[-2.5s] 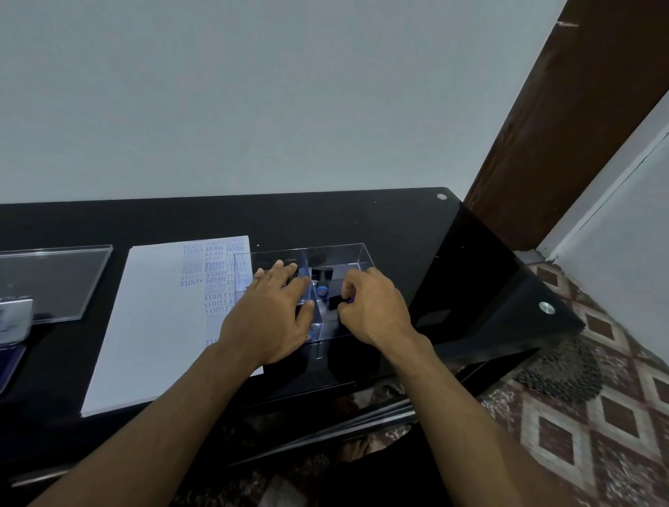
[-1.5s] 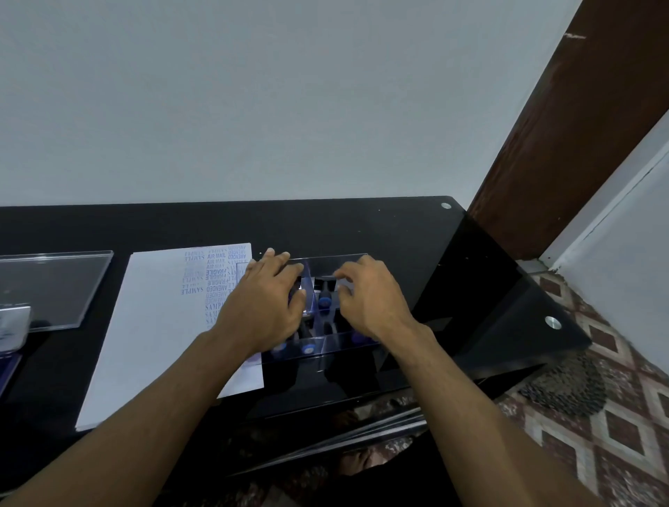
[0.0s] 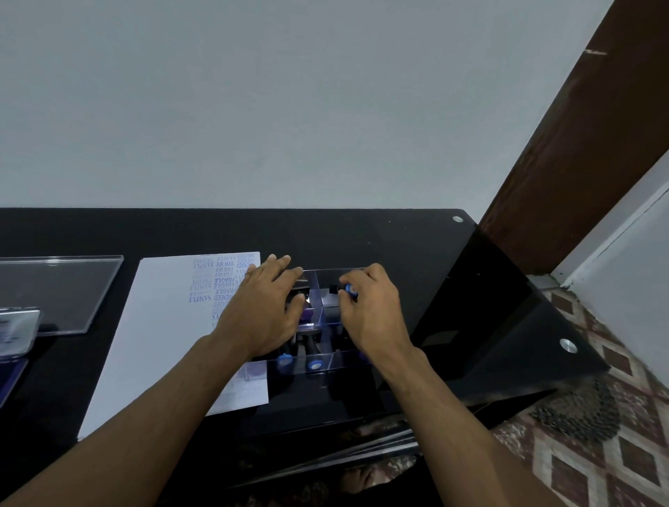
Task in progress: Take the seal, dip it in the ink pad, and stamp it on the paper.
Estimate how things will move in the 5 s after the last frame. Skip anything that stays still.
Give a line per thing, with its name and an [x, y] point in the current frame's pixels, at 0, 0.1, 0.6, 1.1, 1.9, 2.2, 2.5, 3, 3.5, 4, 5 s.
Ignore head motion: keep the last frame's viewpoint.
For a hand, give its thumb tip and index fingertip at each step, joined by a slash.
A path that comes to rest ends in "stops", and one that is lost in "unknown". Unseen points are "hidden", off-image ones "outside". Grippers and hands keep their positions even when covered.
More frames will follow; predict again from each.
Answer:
black rubber stamp with blue top: [344, 290] [338, 289] [177, 303] outside outside outside outside outside outside outside [188, 291]
left hand: [300, 300]/[298, 272] [295, 299]/[293, 271] [139, 329]/[139, 290] outside outside outside outside outside outside outside [151, 317]/[152, 288]
right hand: [343, 289]/[342, 280] [335, 287]/[333, 277] [179, 304]/[177, 288] outside outside outside outside outside outside outside [195, 281]/[200, 283]

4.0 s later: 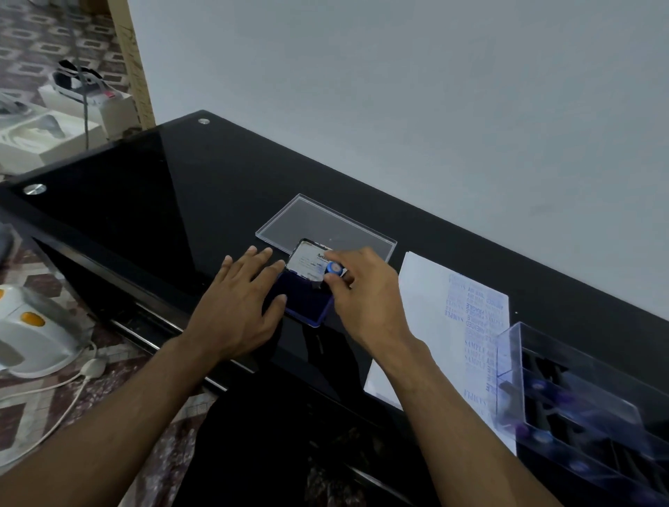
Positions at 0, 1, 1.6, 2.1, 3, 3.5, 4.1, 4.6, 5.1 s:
black rubber stamp with blue top: [330, 277] [475, 315] [466, 313] [464, 315] [464, 315] [464, 314] [504, 310] stops
left hand: [282, 294]/[279, 261] [430, 316]/[427, 288] stops
right hand: [329, 272]/[328, 251] [486, 309]/[483, 311] [473, 304]/[469, 292] [470, 306]/[466, 295] [468, 309]/[465, 301] [469, 308]/[467, 298] [518, 306]/[526, 298] stops

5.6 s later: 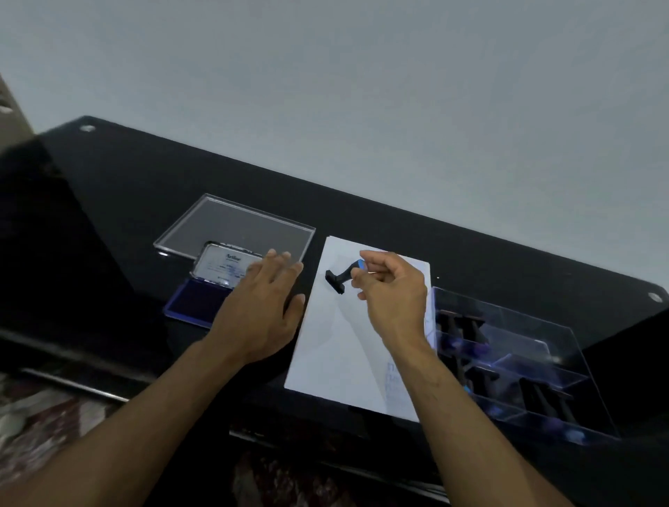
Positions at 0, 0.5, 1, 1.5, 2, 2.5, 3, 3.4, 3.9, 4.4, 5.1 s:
black rubber stamp with blue top: [345, 275] [225, 281] [196, 287] [198, 291] [199, 289] [198, 291] [198, 291] [200, 291] [262, 284] [386, 290] [387, 291]
left hand: [301, 294]/[299, 261] [181, 313]/[178, 283] [162, 313]/[159, 285] [162, 314]/[159, 287] [162, 314]/[159, 288] [162, 313]/[160, 286] [162, 314]/[159, 287] [162, 314]/[161, 287] [221, 299]/[218, 264] [339, 299]/[334, 264] [356, 297]/[353, 268]
right hand: [358, 271]/[362, 255] [225, 278]/[224, 261] [192, 282]/[188, 267] [192, 287]/[188, 274] [195, 284]/[189, 273] [195, 289]/[189, 278] [195, 287]/[189, 275] [196, 286]/[190, 273] [263, 279]/[261, 260] [389, 283]/[388, 270] [390, 284]/[390, 271]

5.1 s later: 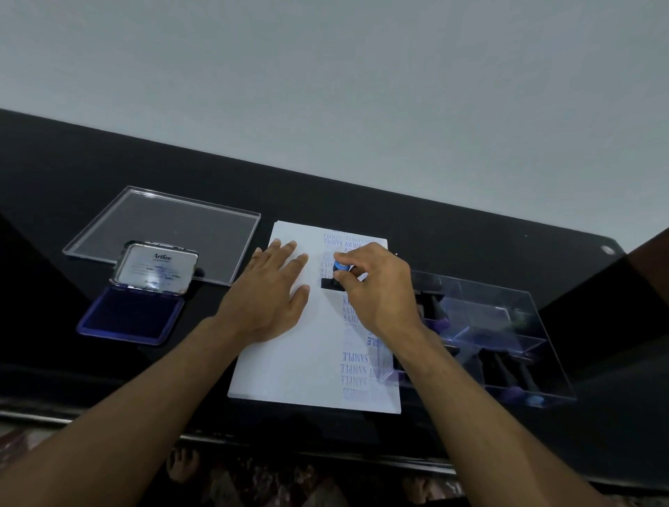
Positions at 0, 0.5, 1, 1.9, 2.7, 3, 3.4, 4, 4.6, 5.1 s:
black rubber stamp with blue top: [337, 276] [333, 280] [332, 281] [332, 282] [332, 282] [332, 282] [332, 280] [373, 262] [370, 263] [276, 269]
left hand: [306, 286]/[303, 254] [305, 287]/[304, 258] [304, 286]/[303, 256] [304, 287]/[303, 257] [303, 286]/[302, 258] [304, 286]/[303, 258] [304, 287]/[303, 256] [304, 286]/[303, 257] [303, 287]/[303, 256] [226, 292]/[223, 250]
right hand: [339, 268]/[338, 253] [334, 272]/[334, 258] [331, 273]/[331, 258] [331, 274]/[332, 261] [332, 272]/[332, 261] [332, 272]/[333, 259] [335, 270]/[334, 258] [390, 255]/[392, 248] [386, 256]/[389, 244] [289, 263]/[289, 245]

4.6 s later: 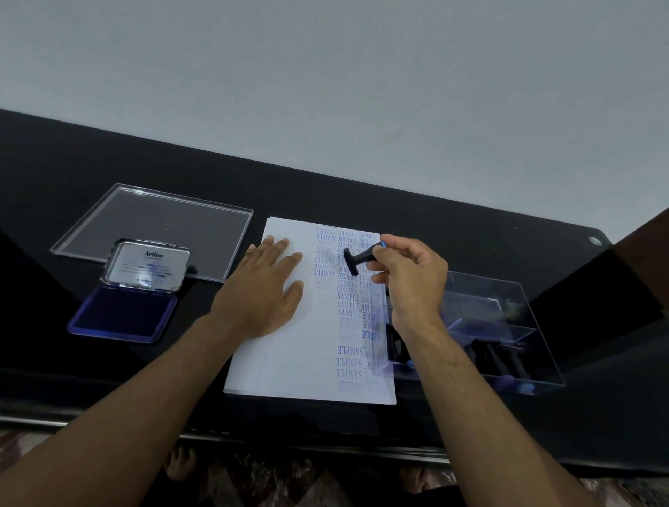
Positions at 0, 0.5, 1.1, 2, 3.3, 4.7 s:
black rubber stamp with blue top: [364, 257] [270, 264] [96, 287] [92, 300] [96, 299] [341, 280]
left hand: [297, 283]/[297, 252] [220, 289]/[216, 247] [68, 330]/[66, 285] [62, 333]/[67, 297] [62, 333]/[66, 298] [296, 292]/[293, 255]
right hand: [380, 250]/[382, 238] [283, 258]/[282, 241] [89, 283]/[84, 262] [77, 290]/[81, 293] [84, 289]/[87, 293] [343, 272]/[342, 255]

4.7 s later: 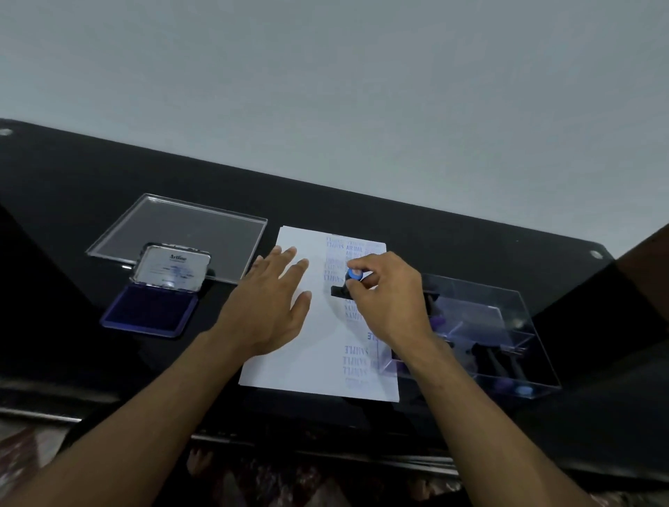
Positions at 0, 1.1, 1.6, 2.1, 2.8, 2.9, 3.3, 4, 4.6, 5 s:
black rubber stamp with blue top: [349, 283] [334, 285] [332, 287] [333, 287] [333, 287] [333, 287] [333, 287] [333, 286] [367, 278] [366, 279]
right hand: [351, 276]/[350, 260] [336, 277]/[335, 265] [334, 274]/[334, 272] [334, 274]/[331, 276] [335, 272]/[330, 276] [336, 272]/[330, 278] [333, 276]/[328, 278] [334, 273]/[330, 277] [385, 266]/[384, 260] [383, 268]/[383, 261]

